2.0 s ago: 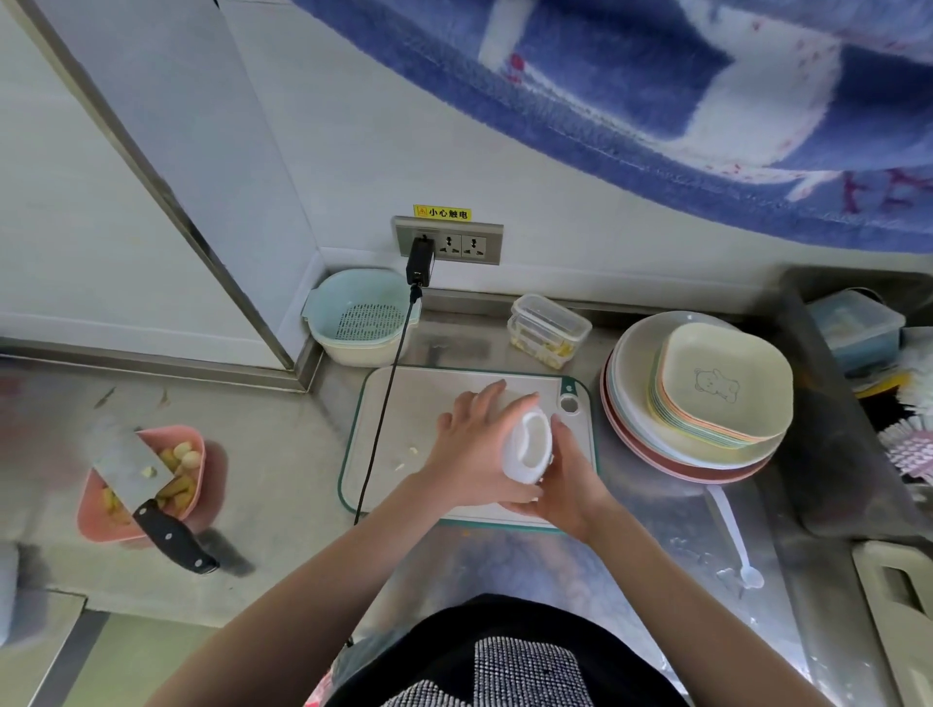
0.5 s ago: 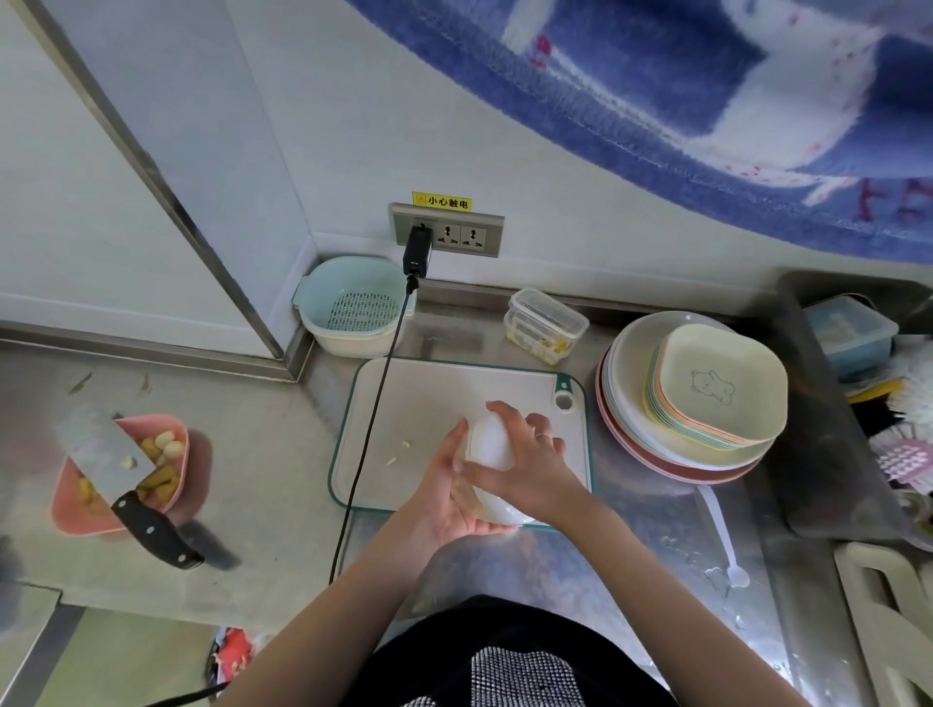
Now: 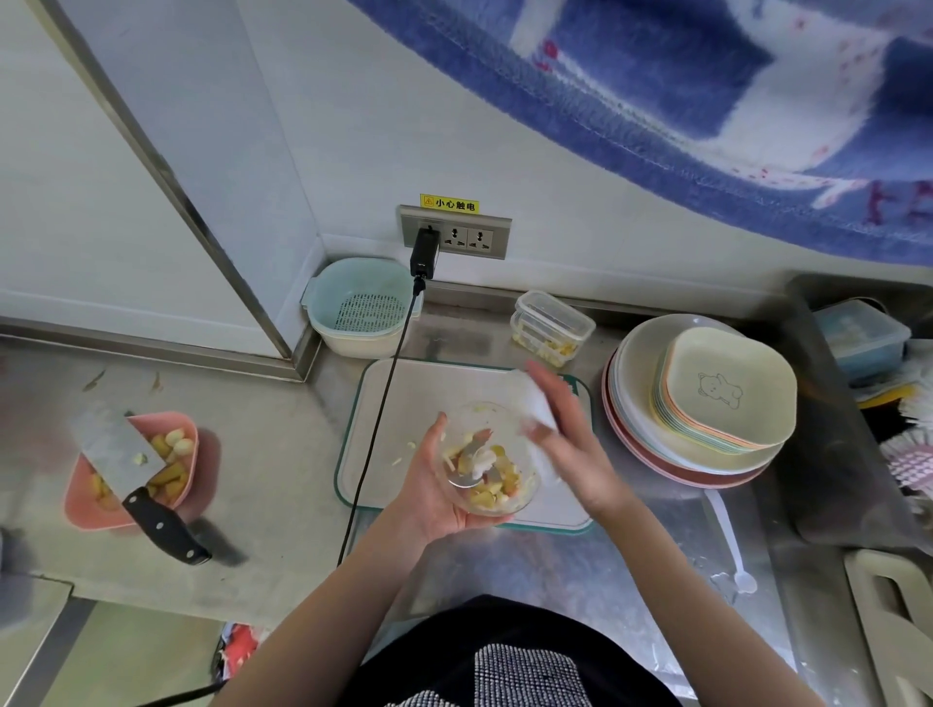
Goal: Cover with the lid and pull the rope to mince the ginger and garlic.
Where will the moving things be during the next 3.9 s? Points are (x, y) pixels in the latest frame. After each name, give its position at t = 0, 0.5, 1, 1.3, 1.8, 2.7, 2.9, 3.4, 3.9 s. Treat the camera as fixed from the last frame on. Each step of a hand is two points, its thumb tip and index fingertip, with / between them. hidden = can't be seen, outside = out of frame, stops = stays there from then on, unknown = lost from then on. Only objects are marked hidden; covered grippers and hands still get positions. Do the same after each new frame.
clear chopper bowl with ginger and garlic: (485, 462) (478, 464) (466, 460) (471, 460) (484, 463) (456, 478) (454, 477) (458, 485) (461, 494)
white pull-cord chopper lid: (536, 426) (594, 434) (562, 461) (544, 448) (527, 428) (485, 452) (488, 453) stops
left hand: (451, 415)/(501, 441) (442, 419)/(496, 437) (425, 424)/(481, 450) (440, 425)/(485, 447) (459, 424)/(496, 443) (452, 420)/(507, 446) (454, 418)/(509, 447) (462, 414)/(521, 453) (479, 406)/(522, 457)
right hand: (518, 420)/(523, 366) (643, 408)/(596, 392) (603, 430)/(579, 435) (580, 412)/(568, 424) (525, 415)/(531, 400) (453, 497)/(471, 399) (454, 498)/(479, 396) (470, 521)/(451, 423) (479, 520)/(453, 423)

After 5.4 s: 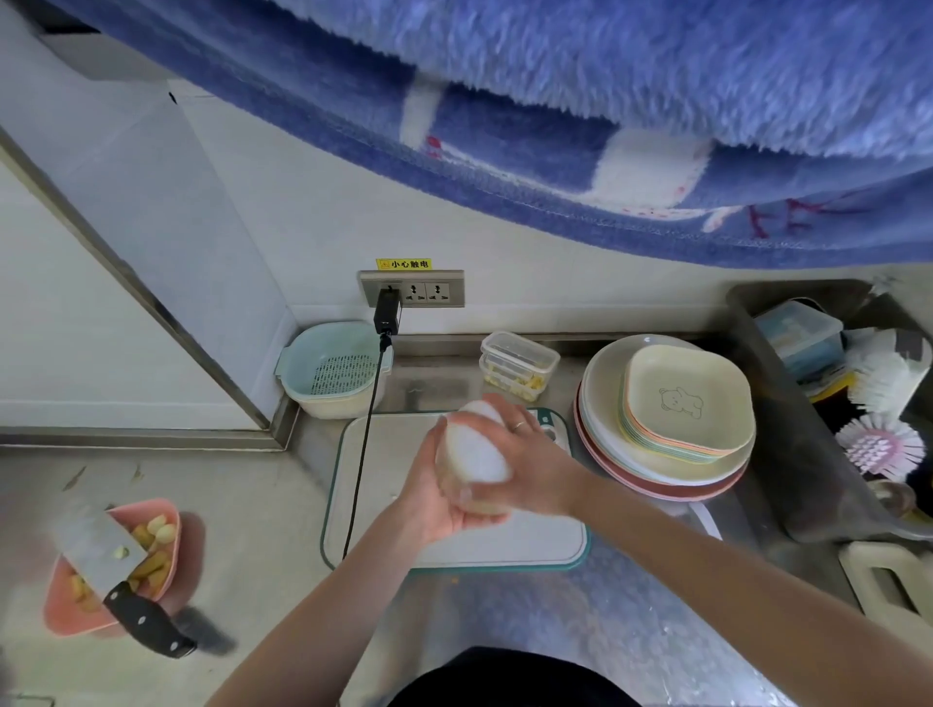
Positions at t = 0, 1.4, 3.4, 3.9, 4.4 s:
white pull-cord chopper lid: (480, 445) (472, 433) hidden (491, 435) (445, 429)
left hand: (454, 417)/(493, 455) (447, 413)/(492, 432) unknown
right hand: (463, 492)/(450, 415) (446, 450)/(459, 393) unknown

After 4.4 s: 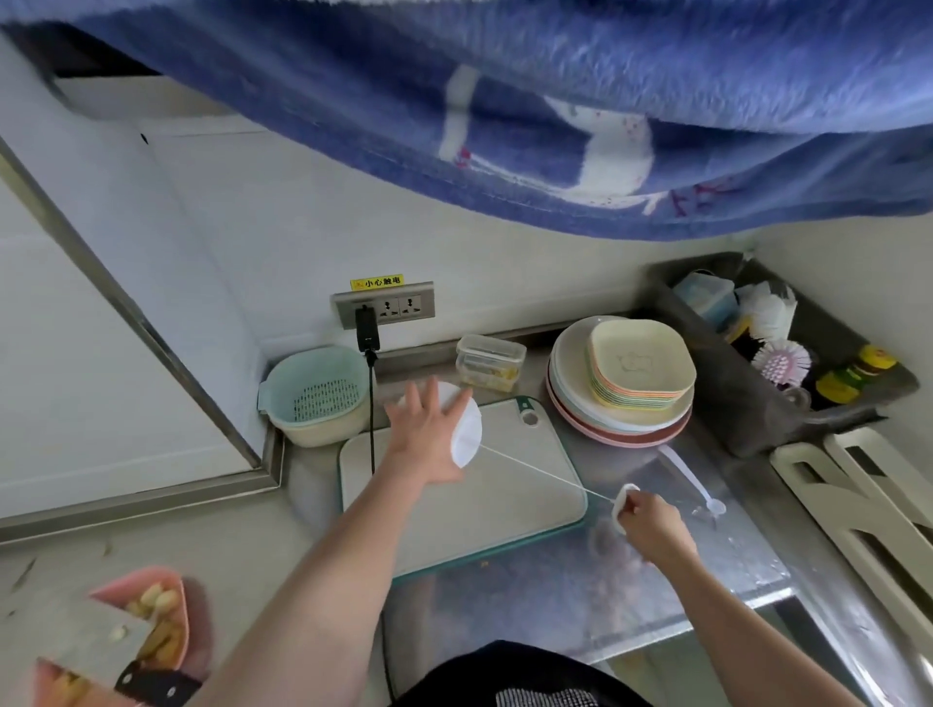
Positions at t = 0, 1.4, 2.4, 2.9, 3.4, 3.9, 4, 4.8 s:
white pull-cord chopper lid: (449, 424) (503, 468) (460, 448) (515, 450) (446, 442) (508, 451) (502, 454) (499, 453)
left hand: (458, 472)/(464, 386) (500, 514)/(523, 429) (470, 497)/(478, 410) (515, 505)/(535, 415) (459, 493)/(457, 404) (508, 503)/(530, 416) (505, 504)/(524, 416) (497, 506)/(517, 417)
right hand: (628, 507)/(622, 518) (539, 497)/(532, 501) (643, 516)/(635, 517) (557, 486)/(554, 490) (688, 560)/(686, 567) (545, 478)/(536, 488) (553, 482)/(545, 492) (529, 473)/(524, 497)

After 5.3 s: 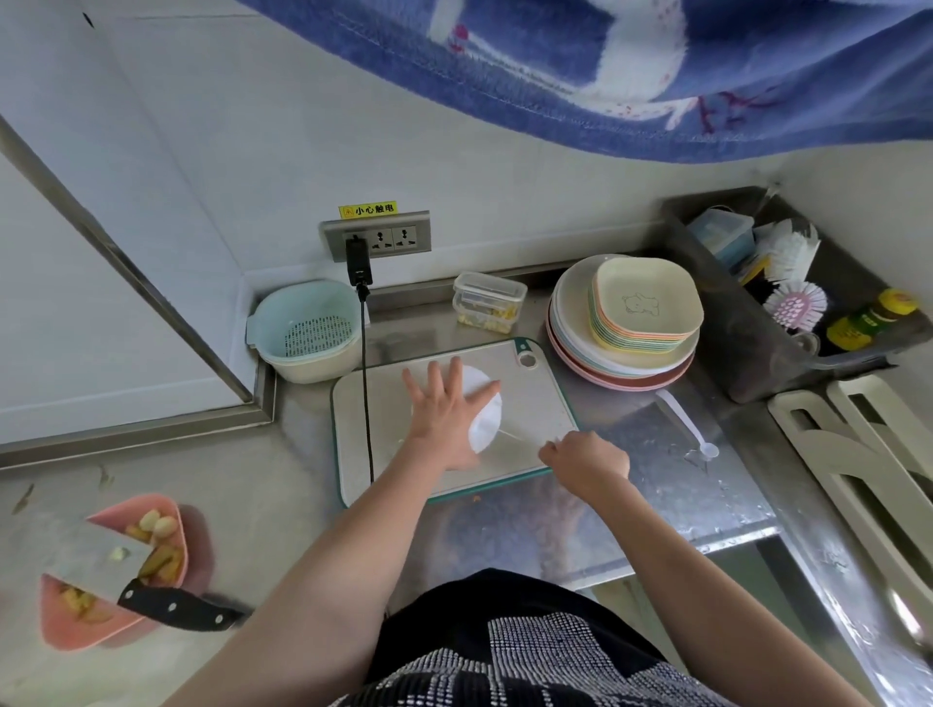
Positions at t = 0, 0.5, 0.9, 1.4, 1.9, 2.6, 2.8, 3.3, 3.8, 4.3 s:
left hand: (473, 456)/(493, 377) (470, 453)/(488, 373) (478, 461)/(512, 380) (455, 449)/(512, 393) (452, 448)/(510, 390) (472, 444)/(498, 385) (475, 444)/(498, 383) (461, 469)/(499, 389) (459, 448)/(494, 384) (459, 467)/(491, 381)
right hand: (555, 444)/(564, 461) (576, 427)/(582, 441) (497, 442)/(502, 427) (499, 479)/(504, 467) (546, 481)/(550, 481) (551, 460)/(575, 483) (600, 471)/(629, 500) (483, 436)/(497, 431) (653, 527)/(644, 526) (477, 442)/(488, 438)

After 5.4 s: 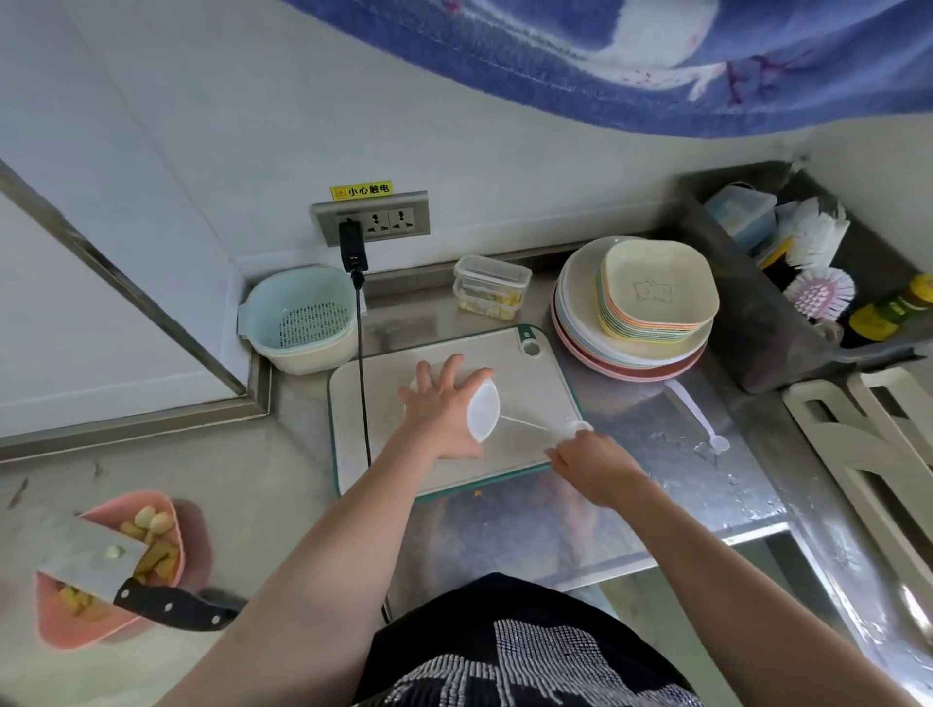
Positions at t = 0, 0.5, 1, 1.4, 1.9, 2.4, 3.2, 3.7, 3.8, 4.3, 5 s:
clear chopper bowl with ginger and garlic: hidden (514, 388) (493, 431) hidden hidden hidden hidden hidden hidden hidden hidden
white pull-cord chopper lid: (464, 405) (489, 348) (474, 398) (466, 398) (471, 398) (470, 403) (472, 404) (475, 404) (477, 405) (466, 400) (462, 401)
left hand: (474, 455)/(489, 376) (503, 406)/(523, 328) (475, 446)/(504, 375) (465, 439)/(495, 372) (476, 437)/(502, 369) (463, 441)/(503, 378) (470, 445)/(504, 379) (476, 444)/(505, 377) (477, 446)/(508, 380) (472, 445)/(493, 371) (472, 449)/(489, 372)
right hand: (550, 443)/(563, 453) (515, 411)/(539, 430) (510, 436)/(528, 441) (617, 441)/(626, 452) (528, 426)/(544, 434) (652, 470)/(640, 462) (637, 471)/(624, 468) (507, 446)/(504, 446) (541, 449)/(539, 447) (594, 436)/(592, 446) (659, 477)/(649, 474)

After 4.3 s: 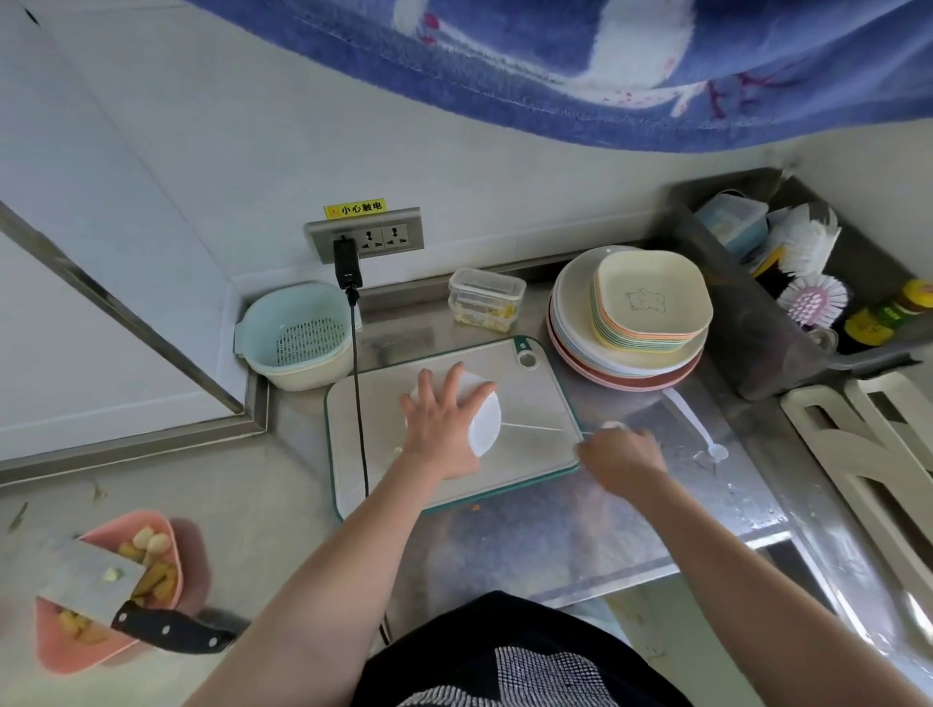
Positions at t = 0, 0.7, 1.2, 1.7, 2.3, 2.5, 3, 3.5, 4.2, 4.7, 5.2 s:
white pull-cord chopper lid: (462, 414) (459, 415) (465, 418) (461, 415) (454, 413) (469, 405) (477, 413) (473, 416) (483, 392) (487, 416) (488, 414)
left hand: (469, 459)/(489, 384) (470, 463)/(485, 386) (472, 467)/(489, 389) (477, 455)/(485, 386) (465, 460)/(476, 384) (504, 443)/(489, 376) (481, 459)/(509, 385) (470, 450)/(510, 390) (481, 455)/(513, 378) (495, 486)/(525, 377) (482, 462)/(529, 395)
right hand: (591, 447)/(589, 457) (658, 487)/(648, 485) (564, 460)/(557, 462) (488, 442)/(502, 452) (595, 448)/(597, 455) (516, 417)/(530, 445) (523, 425)/(539, 448) (596, 433)/(597, 438) (512, 421)/(524, 437) (498, 446)/(515, 455) (532, 446)/(530, 446)

